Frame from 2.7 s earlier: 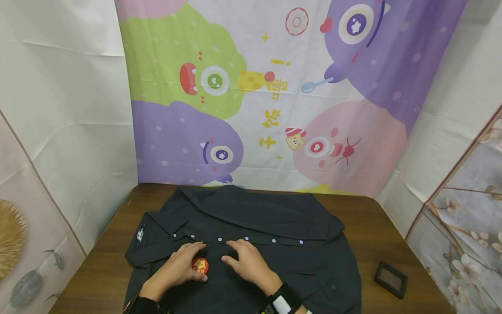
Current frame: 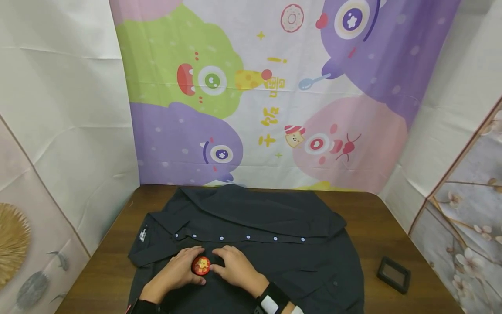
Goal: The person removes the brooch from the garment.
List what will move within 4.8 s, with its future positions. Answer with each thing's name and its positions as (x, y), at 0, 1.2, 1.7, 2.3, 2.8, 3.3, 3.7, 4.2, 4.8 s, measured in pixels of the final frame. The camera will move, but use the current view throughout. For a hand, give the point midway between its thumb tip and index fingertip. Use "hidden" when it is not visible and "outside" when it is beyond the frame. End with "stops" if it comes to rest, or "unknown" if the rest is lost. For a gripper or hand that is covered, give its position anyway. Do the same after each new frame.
right hand: (211, 254) (206, 257) (204, 258) (201, 261) stops

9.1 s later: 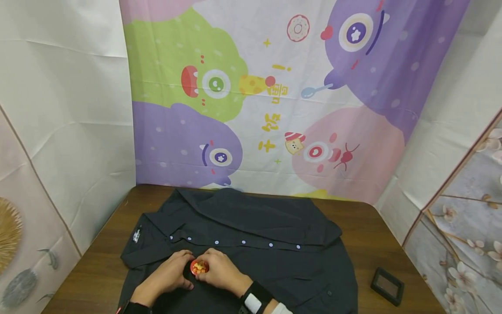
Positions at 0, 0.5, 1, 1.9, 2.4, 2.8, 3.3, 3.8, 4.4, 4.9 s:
round red and yellow brooch: (199, 268) (201, 266) (203, 266) (207, 264) (206, 264) (207, 263) (209, 262) (209, 260) stops
left hand: (195, 269) (195, 270) (195, 270) (195, 270) (196, 269) (198, 266) (198, 266) (199, 263) (201, 258) (203, 255)
right hand: (196, 265) (198, 264) (200, 263) (202, 262) (202, 261) (204, 261) (205, 260) (206, 259) stops

